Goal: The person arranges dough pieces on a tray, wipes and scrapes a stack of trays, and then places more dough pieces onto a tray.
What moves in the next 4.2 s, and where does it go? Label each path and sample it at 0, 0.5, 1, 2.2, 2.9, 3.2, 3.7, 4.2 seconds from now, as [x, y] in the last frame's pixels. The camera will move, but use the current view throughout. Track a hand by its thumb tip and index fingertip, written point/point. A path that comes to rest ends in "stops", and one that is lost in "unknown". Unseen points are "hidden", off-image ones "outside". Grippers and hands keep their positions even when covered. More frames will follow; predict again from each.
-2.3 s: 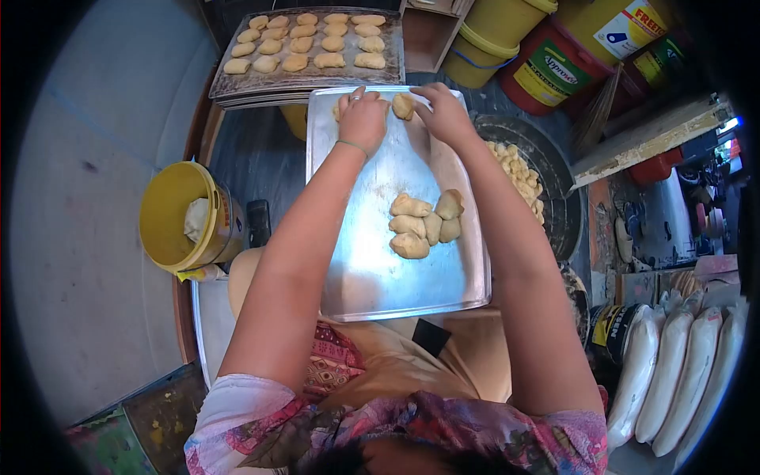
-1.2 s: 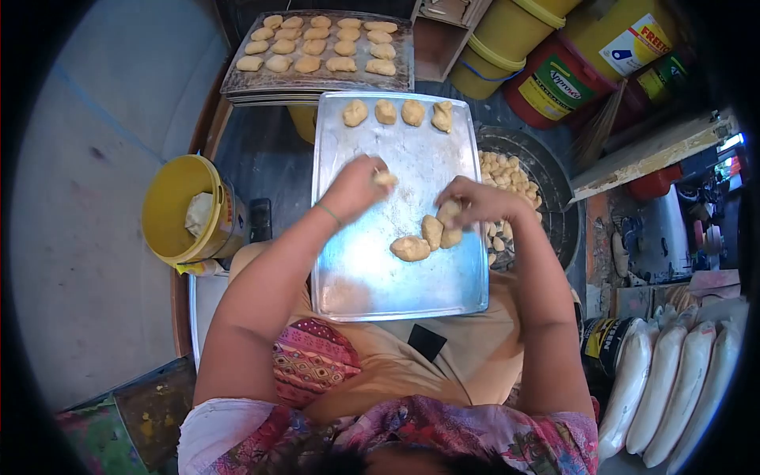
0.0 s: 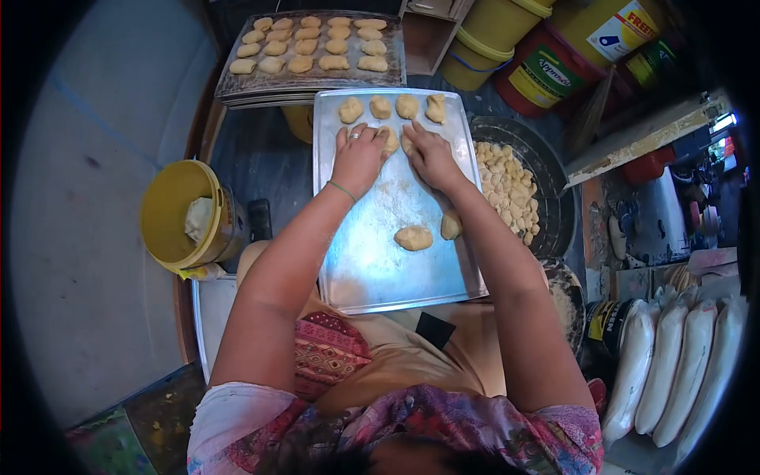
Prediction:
dough piece: [451, 224] [457, 191] [436, 135] [439, 142] stops
dough piece: [413, 239] [413, 239] [413, 239] [358, 190] [364, 181] stops
left hand: [386, 154]/[387, 133] [402, 168]/[409, 143] [411, 178]/[420, 153] [359, 164]/[361, 151] [369, 181]/[359, 159] [373, 179]/[359, 159] [380, 187]/[373, 150] [423, 259]/[437, 224]
right hand: [413, 153]/[412, 123] [450, 204]/[448, 180] [425, 160]/[426, 131] [361, 188]/[370, 167] [486, 214]/[501, 233] [466, 222]/[471, 223] [453, 250]/[457, 243] [450, 228]/[468, 210]

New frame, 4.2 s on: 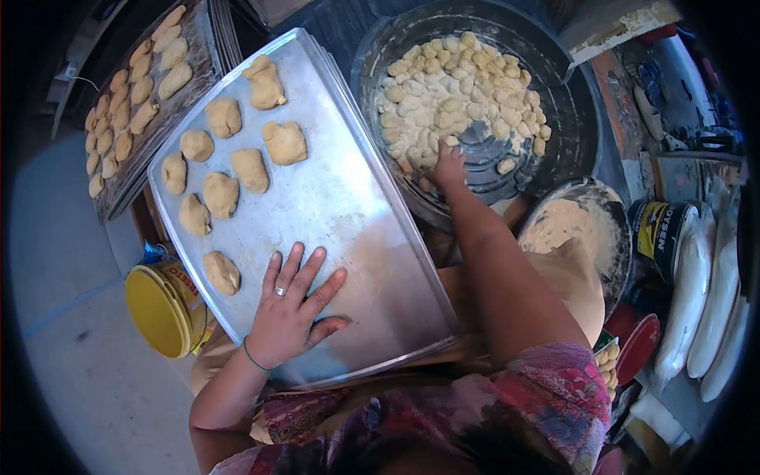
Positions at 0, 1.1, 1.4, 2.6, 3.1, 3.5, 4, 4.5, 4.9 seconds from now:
dough piece: [221, 272] [216, 286] [215, 289] [215, 279] stops
dough piece: hidden hidden hidden [230, 277] [233, 259] [236, 247] [238, 243] [234, 249] [245, 253]
dough piece: hidden hidden hidden [275, 298] [257, 257] [281, 229] [274, 229] [280, 232] [280, 232]
dough piece: hidden hidden hidden [266, 258] [274, 285] [291, 231] [295, 233] [299, 235] [291, 260]
left hand: [342, 324]/[342, 273] [229, 299]/[204, 264] [228, 324]/[205, 295] [269, 318]/[258, 292] [263, 299]/[246, 265] [292, 279]/[277, 240] [282, 280]/[278, 251] [248, 284]/[259, 271] [306, 343]/[307, 322]
right hand: [426, 177]/[442, 142] [481, 114]/[462, 70] [308, 376]/[252, 334] [271, 272]/[255, 234] [294, 298]/[266, 257] [304, 237]/[285, 208] [295, 250]/[273, 219] [314, 245]/[301, 209] [385, 331]/[372, 293]

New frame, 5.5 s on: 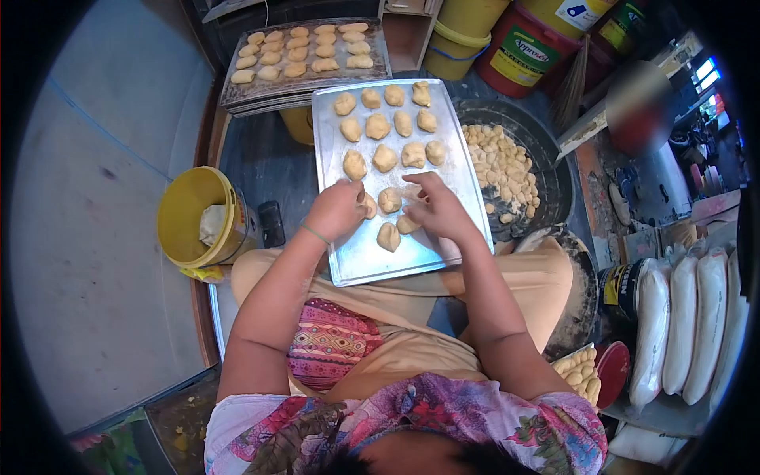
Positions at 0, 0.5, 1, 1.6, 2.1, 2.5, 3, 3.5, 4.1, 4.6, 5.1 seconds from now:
dough piece: [407, 223] [416, 187] [416, 192] [416, 192] [416, 192] [416, 192] [423, 198] stops
dough piece: [388, 236] [388, 236] [440, 191] stops
left hand: [367, 210]/[357, 199] [399, 209]/[394, 192] [416, 191]/[417, 179] [372, 169]/[360, 148] [367, 168]/[357, 149] [405, 200]/[400, 175] [418, 204]/[423, 181] [353, 161]/[337, 152] [366, 164]/[355, 143] [444, 224]/[446, 199] [507, 225]/[511, 208]
right hand: [409, 213]/[407, 183] [415, 193]/[430, 181] [436, 203]/[440, 181] [437, 158]/[441, 137] [440, 154]/[439, 140] [443, 193]/[447, 176] [440, 191]/[440, 181] [371, 137]/[362, 118] [387, 146]/[378, 117] [510, 169]/[515, 164] [474, 205]/[495, 197]

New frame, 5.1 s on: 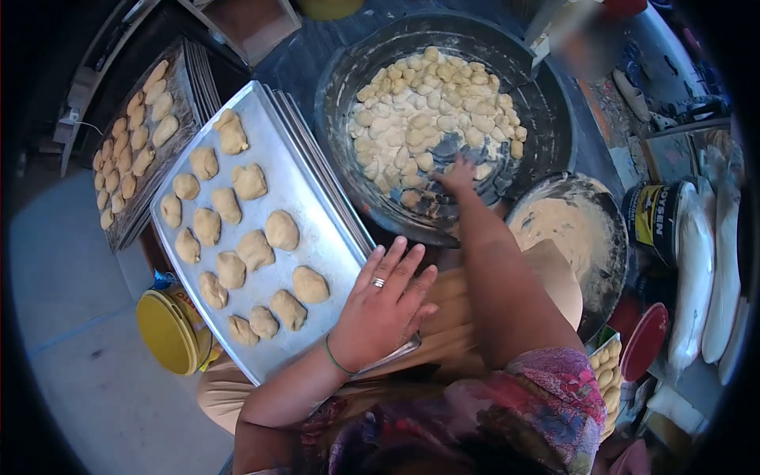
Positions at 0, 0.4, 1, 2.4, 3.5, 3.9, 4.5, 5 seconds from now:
dough piece: [242, 329] [242, 329] [242, 329] [242, 329] hidden hidden [238, 338] [233, 352]
left hand: [428, 309]/[432, 273] [430, 325]/[433, 296] [327, 390]/[319, 378] [304, 378]/[294, 363] [247, 359]/[232, 341] [267, 338]/[252, 323] [246, 345]/[223, 327] [272, 379]/[264, 367]
right hand: [431, 176]/[459, 152] [411, 181]/[413, 162] [403, 162]/[411, 143] [308, 362]/[300, 330] [304, 343]/[282, 324] [300, 324]/[266, 304] [301, 350]/[279, 327] [300, 382]/[271, 367]

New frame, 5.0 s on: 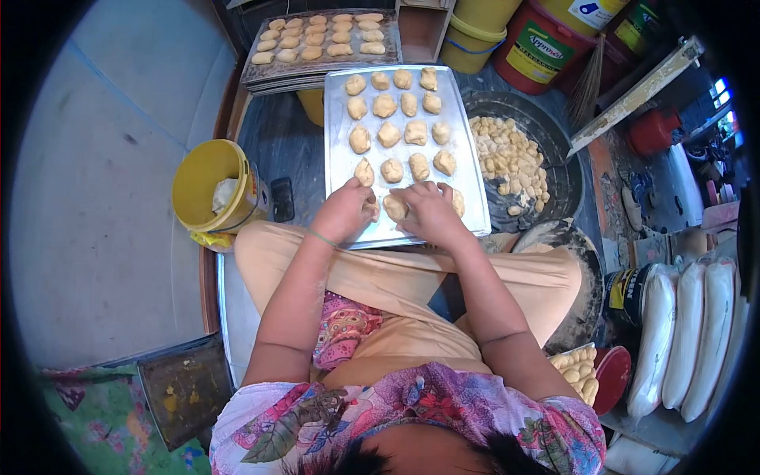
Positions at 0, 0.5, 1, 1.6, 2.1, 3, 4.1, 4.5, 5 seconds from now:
pink patterned cloth: [348, 329] [348, 329] [348, 329] [348, 329] [348, 329] [348, 329] [330, 296] [334, 201] [341, 239]
empty metal baking tray: [237, 311] [237, 311] [237, 311] [237, 311] [237, 311] [267, 306] [171, 340] [254, 274] [221, 242]
left hand: [375, 212]/[370, 203] [369, 187]/[360, 175] [370, 181]/[361, 168] [369, 185]/[360, 172] [348, 172]/[346, 158] [283, 360]/[288, 367] [167, 391]/[160, 378] [229, 379]/[245, 354] [173, 361]/[175, 320]
right hand: [403, 219]/[396, 192] [390, 141]/[393, 124] [413, 140]/[412, 121] [435, 134]/[439, 119] [427, 148]/[428, 138] [254, 334]/[232, 322] [308, 282]/[299, 282] [288, 180]/[267, 209] [294, 225]/[286, 227]

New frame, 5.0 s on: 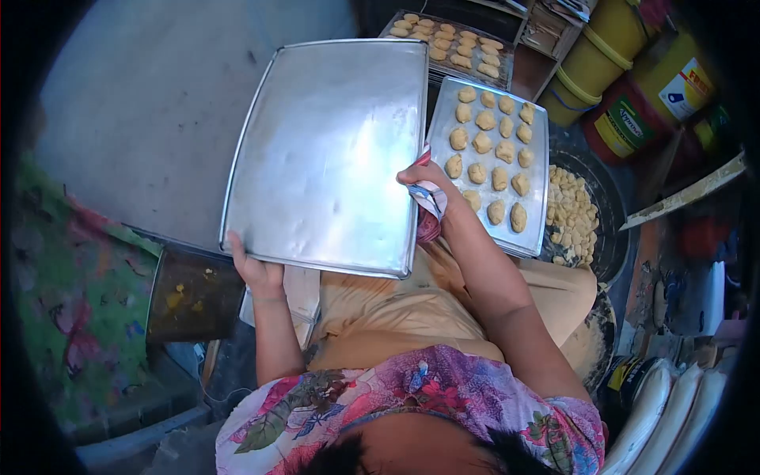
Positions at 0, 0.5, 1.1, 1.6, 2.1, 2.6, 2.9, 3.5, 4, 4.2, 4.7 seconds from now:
pink patterned cloth: [426, 202] [292, 224] [224, 214] [336, 142] [420, 52] [598, 138] [601, 139] [553, 190] [567, 201] [614, 247] [566, 321]
empty metal baking tray: [332, 157] [311, 140] [290, 128] [265, 137] [323, 107] [501, 147] [500, 148] [487, 160] [491, 162] stops
left hand: [223, 240]/[244, 208] [208, 236]/[238, 196] [169, 276]/[183, 225] [165, 275]/[179, 221] [208, 258]/[229, 196] [482, 242]/[508, 181] [410, 159]/[411, 166] [418, 148]/[416, 148] [420, 155]/[417, 145] [419, 149]/[418, 143] [393, 125]/[394, 129]
right hand: [409, 165]/[397, 166] [287, 273]/[244, 243] [218, 259]/[181, 242] [298, 180]/[287, 144] [436, 42]/[410, 64] [587, 137]/[567, 118] [592, 136]/[583, 126] [543, 167]/[548, 170] [574, 177]/[584, 169] [608, 252]/[623, 225] [471, 311]/[480, 278]

